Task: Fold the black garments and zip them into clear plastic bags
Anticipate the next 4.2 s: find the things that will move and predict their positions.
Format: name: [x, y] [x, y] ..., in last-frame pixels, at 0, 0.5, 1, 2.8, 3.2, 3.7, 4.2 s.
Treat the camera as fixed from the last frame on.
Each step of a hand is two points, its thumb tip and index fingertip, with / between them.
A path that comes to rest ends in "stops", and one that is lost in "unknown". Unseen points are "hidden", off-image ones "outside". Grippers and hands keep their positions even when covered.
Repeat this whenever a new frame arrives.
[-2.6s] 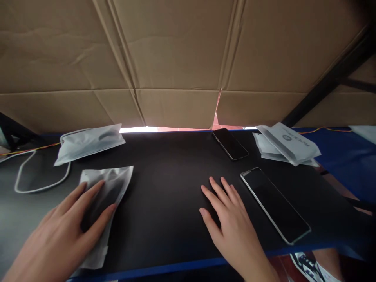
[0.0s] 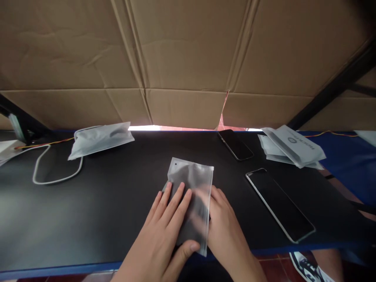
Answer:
clear frosted plastic zip bag: [186, 207] [128, 200] [74, 208] stops
black garment: [190, 196] [217, 194] [208, 201] [177, 214] [181, 220] [187, 204] [189, 209]
left hand: [196, 242]/[192, 196] [137, 220]/[140, 190] unknown
right hand: [193, 209]/[188, 192] [234, 195]/[233, 193] [225, 204]/[221, 195] [247, 209]/[230, 197] [238, 188]/[237, 193] [226, 204]/[222, 194] [238, 207]/[224, 194]

